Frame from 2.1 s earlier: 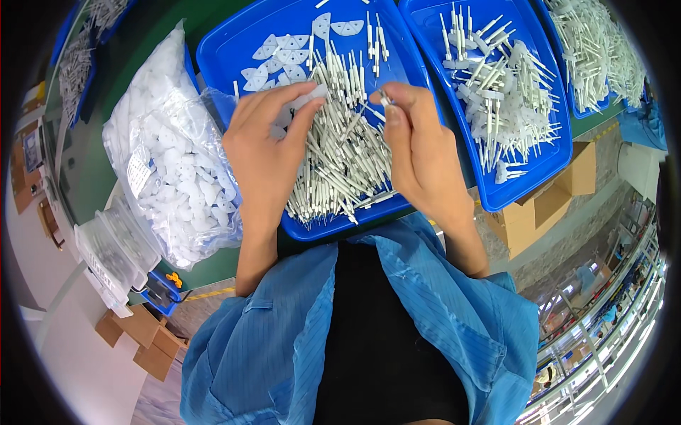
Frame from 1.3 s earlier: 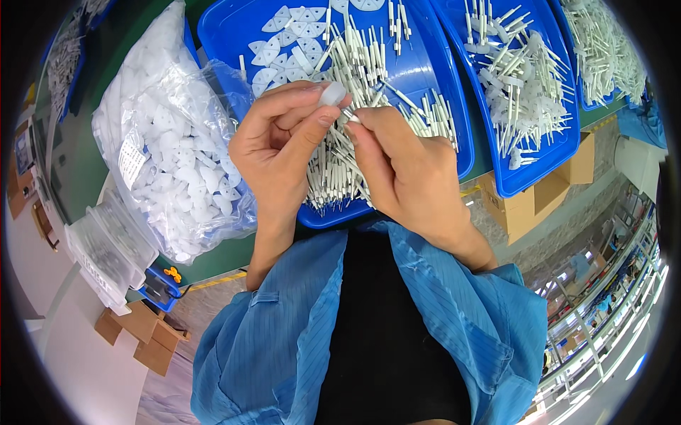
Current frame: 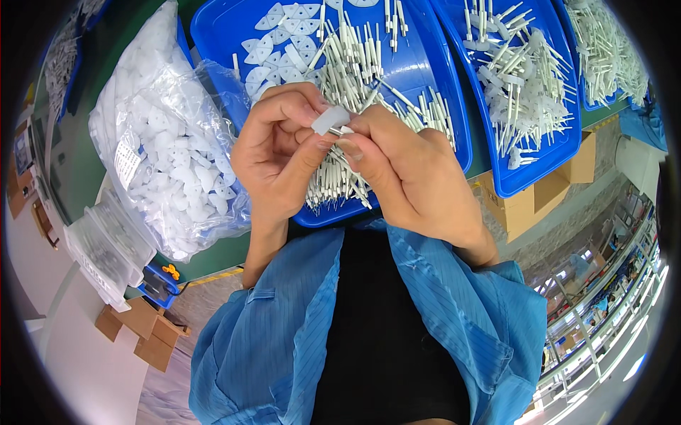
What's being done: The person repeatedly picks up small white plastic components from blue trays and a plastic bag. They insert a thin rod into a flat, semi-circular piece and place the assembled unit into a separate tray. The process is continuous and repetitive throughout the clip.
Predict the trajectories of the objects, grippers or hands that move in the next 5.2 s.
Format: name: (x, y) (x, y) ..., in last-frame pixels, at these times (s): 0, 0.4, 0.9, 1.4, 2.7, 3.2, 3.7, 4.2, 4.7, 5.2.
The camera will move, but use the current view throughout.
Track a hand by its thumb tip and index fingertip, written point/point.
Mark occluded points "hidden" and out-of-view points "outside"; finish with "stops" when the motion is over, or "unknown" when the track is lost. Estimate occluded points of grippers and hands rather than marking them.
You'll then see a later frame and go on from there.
white semicircular plastic piece: (330, 119) (340, 145) (360, 141) (351, 125) (357, 147) (357, 151) (355, 148) (348, 136) (352, 130) (337, 131)
thin white rod with metal tip: (346, 131) (352, 157) hidden hidden hidden hidden hidden hidden hidden hidden
left hand: (327, 137)/(308, 115) (329, 143)/(319, 137) (359, 164)/(335, 126) (361, 162)/(343, 157) (366, 173)/(362, 176) (368, 180)/(330, 183) (365, 166)/(368, 169) (362, 153)/(345, 114) (364, 163)/(368, 167) (349, 154)/(281, 128)
right hand: (339, 156)/(346, 136) (343, 169)/(351, 155) (364, 168)/(363, 147) (351, 143)/(354, 147) (369, 154)/(353, 158) (371, 163)/(354, 168) (376, 148)/(356, 158) (367, 159)/(355, 147) (358, 148)/(355, 146) (380, 120)/(359, 100)

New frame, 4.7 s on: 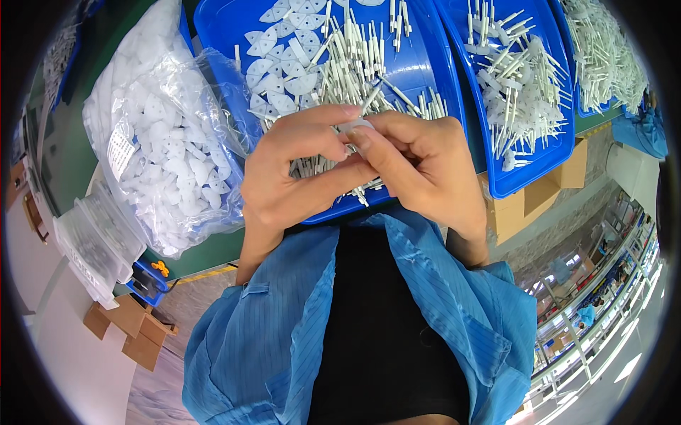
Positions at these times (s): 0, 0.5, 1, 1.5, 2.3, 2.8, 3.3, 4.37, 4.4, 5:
white semicircular plastic piece: (354, 126) (341, 126) (303, 106) (307, 101) (318, 104) (337, 108) (335, 137) (354, 137) (354, 138) (340, 129)
thin white rod with metal tip: hidden hidden (310, 148) (307, 147) (308, 149) (329, 153) (332, 195) hidden hidden (352, 177)
thin white rod with metal tip: hidden hidden (422, 80) (342, 121) (349, 129) (353, 121) (347, 149) hidden hidden (357, 172)
left hand: (364, 160)/(370, 163) (350, 150)/(288, 118) (294, 125)/(284, 96) (279, 110)/(286, 90) (288, 113)/(295, 90) (316, 124)/(308, 99) (331, 159)/(309, 132) (354, 165)/(339, 135) (352, 162)/(337, 134) (337, 147)/(323, 110)
right hand: (360, 144)/(356, 142) (382, 117)/(362, 96) (392, 106)/(388, 78) (332, 144)/(343, 119) (348, 148)/(356, 146) (346, 143)/(352, 130) (338, 164)/(341, 147) (360, 162)/(356, 140) (363, 162)/(358, 139) (435, 103)/(428, 94)

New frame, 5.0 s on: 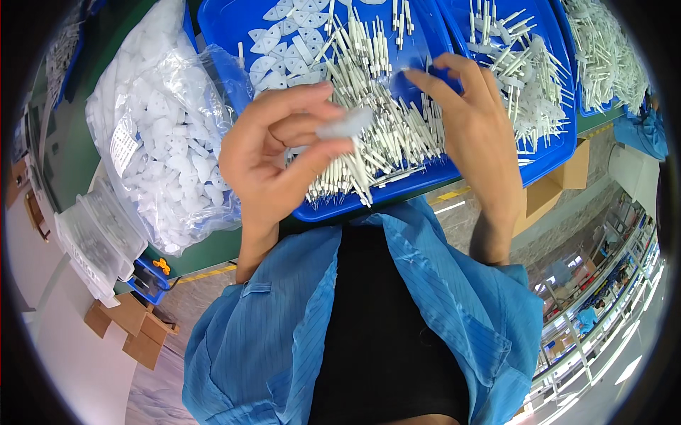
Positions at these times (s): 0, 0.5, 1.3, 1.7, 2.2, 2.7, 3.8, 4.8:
white semicircular plastic piece: (346, 124) (324, 83) (338, 99) (340, 104) (331, 115) (351, 134) (346, 126) (351, 130)
thin white rod with metal tip: (356, 173) (318, 133) (324, 149) (331, 151) (349, 162) (341, 187) hidden hidden
thin white rod with metal tip: (362, 168) (325, 126) (337, 146) (345, 152) (356, 158) hidden hidden hidden
thin white rod with metal tip: hidden (378, 109) (378, 139) (386, 137) (358, 119) (360, 142) hidden hidden
left hand: (342, 142)/(329, 105) (304, 95)/(305, 73) (314, 112)/(312, 84) (307, 116)/(314, 92) (330, 133)/(318, 106) (343, 149)/(331, 123) (347, 143)/(334, 101) (361, 143)/(356, 137)
right hand: (439, 101)/(432, 92) (381, 124)/(385, 107) (360, 141)/(370, 137) (372, 137)/(372, 137) (357, 138)/(362, 129) (353, 152)/(358, 131) (366, 150)/(366, 133) (362, 136)/(362, 127)

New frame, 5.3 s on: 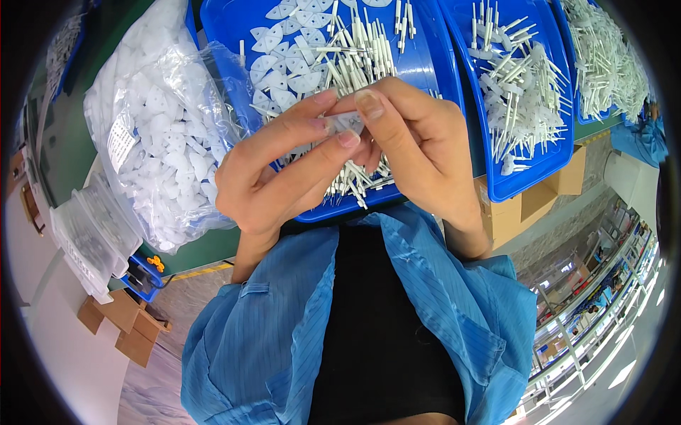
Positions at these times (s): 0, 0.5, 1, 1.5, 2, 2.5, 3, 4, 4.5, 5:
white semicircular plastic piece: (345, 124) (532, 116) hidden hidden hidden hidden hidden hidden hidden hidden
white semicircular plastic piece: hidden hidden (305, 86) (302, 96) (324, 100) (282, 87) (309, 89) (323, 118) (328, 141) (339, 121)
thin white rod with metal tip: hidden hidden hidden (414, 128) (369, 118) (352, 101) (321, 111) (337, 128) hidden hidden
left hand: (352, 133)/(348, 129) (327, 145)/(307, 113) (306, 101)/(309, 78) (300, 103)/(279, 79) (308, 119)/(282, 91) (285, 98)/(273, 61) (295, 104)/(287, 77) (314, 128)/(302, 111) (343, 161)/(317, 130) (349, 146)/(338, 141)
right hand: (360, 106)/(344, 113) (559, 116)/(531, 104) (381, 58)/(377, 46) (387, 128)/(403, 103) (346, 128)/(354, 93) (335, 123)/(336, 110) (321, 130)/(331, 119) (334, 146)/(338, 139) (338, 166)/(336, 147) (343, 142)/(343, 142)

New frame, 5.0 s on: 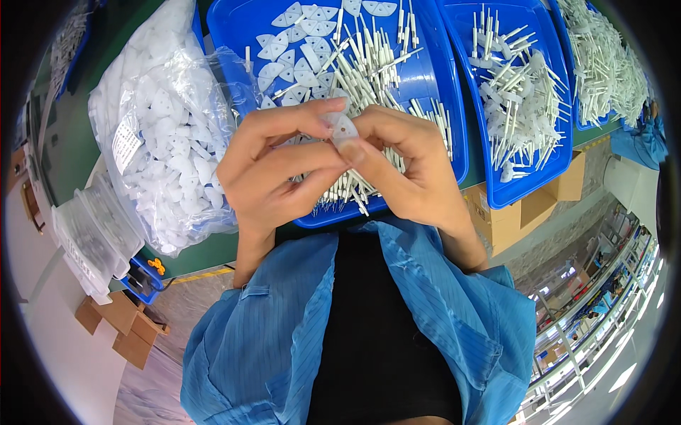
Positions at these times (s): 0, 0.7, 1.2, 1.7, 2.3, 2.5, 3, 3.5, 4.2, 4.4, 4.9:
white semicircular plastic piece: (342, 130) (327, 114) (316, 100) (330, 110) (335, 130) (348, 144) (354, 129) (334, 113) (307, 101) (314, 101) (316, 127)
thin white rod with metal tip: hidden (328, 153) (316, 141) (325, 152) (336, 185) hidden hidden hidden (309, 150) (317, 151) (322, 163)
thin white rod with metal tip: hidden (380, 79) (332, 121) (367, 152) (343, 144) hidden hidden hidden (316, 143) (325, 144) (329, 156)
thin white rod with metal tip: hidden hidden hidden hidden hidden hidden hidden hidden (345, 116) (350, 120) (337, 128)
left hand: (351, 154)/(341, 149) (318, 134)/(304, 105) (285, 110)/(295, 94) (306, 122)/(307, 97) (329, 151)/(308, 128) (344, 167)/(320, 138) (349, 153)/(335, 132) (328, 134)/(311, 114) (288, 116)/(285, 94) (294, 123)/(289, 97) (323, 144)/(300, 119)
right hand: (346, 150)/(346, 149) (388, 90)/(389, 74) (331, 137)/(346, 130) (346, 146)/(350, 142) (329, 156)/(344, 147) (337, 166)/(350, 152) (356, 154)/(355, 140) (401, 67)/(384, 52) (341, 132)/(347, 118) (342, 133)/(352, 123) (339, 143)/(341, 129)

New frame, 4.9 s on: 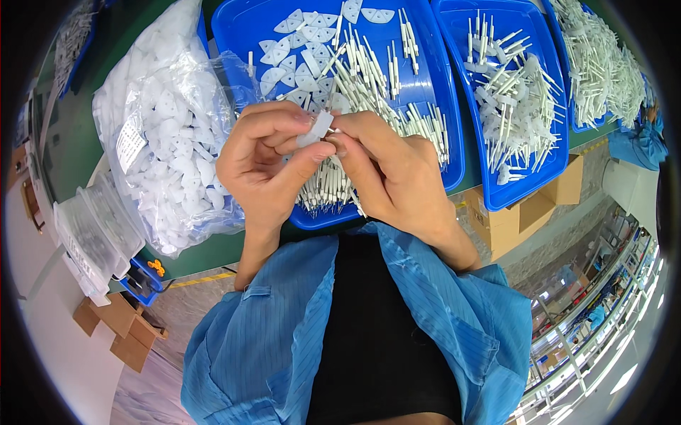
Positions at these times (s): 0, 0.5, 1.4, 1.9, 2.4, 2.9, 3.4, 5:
white semicircular plastic piece: (316, 130) (314, 131) (320, 153) (338, 147) hidden hidden hidden hidden
thin white rod with metal tip: (336, 131) (336, 136) (344, 153) hidden hidden hidden hidden hidden
white semicircular plastic piece: (339, 104) (339, 104) (339, 104) (339, 104) (339, 104) (359, 121) (390, 121) (302, 105)
left hand: (322, 147)/(300, 122) (316, 145)/(295, 123) (342, 163)/(313, 130) (357, 164)/(320, 137) (307, 195)/(275, 151) (289, 191)/(272, 153) (319, 157)/(309, 134) (301, 117)/(288, 80)
right hand: (338, 145)/(340, 131) (338, 146)/(335, 155) (333, 162)/(337, 143) (363, 137)/(351, 127) (572, 111)/(558, 88) (363, 108)/(375, 102) (395, 147)/(410, 121) (379, 86)/(383, 67)

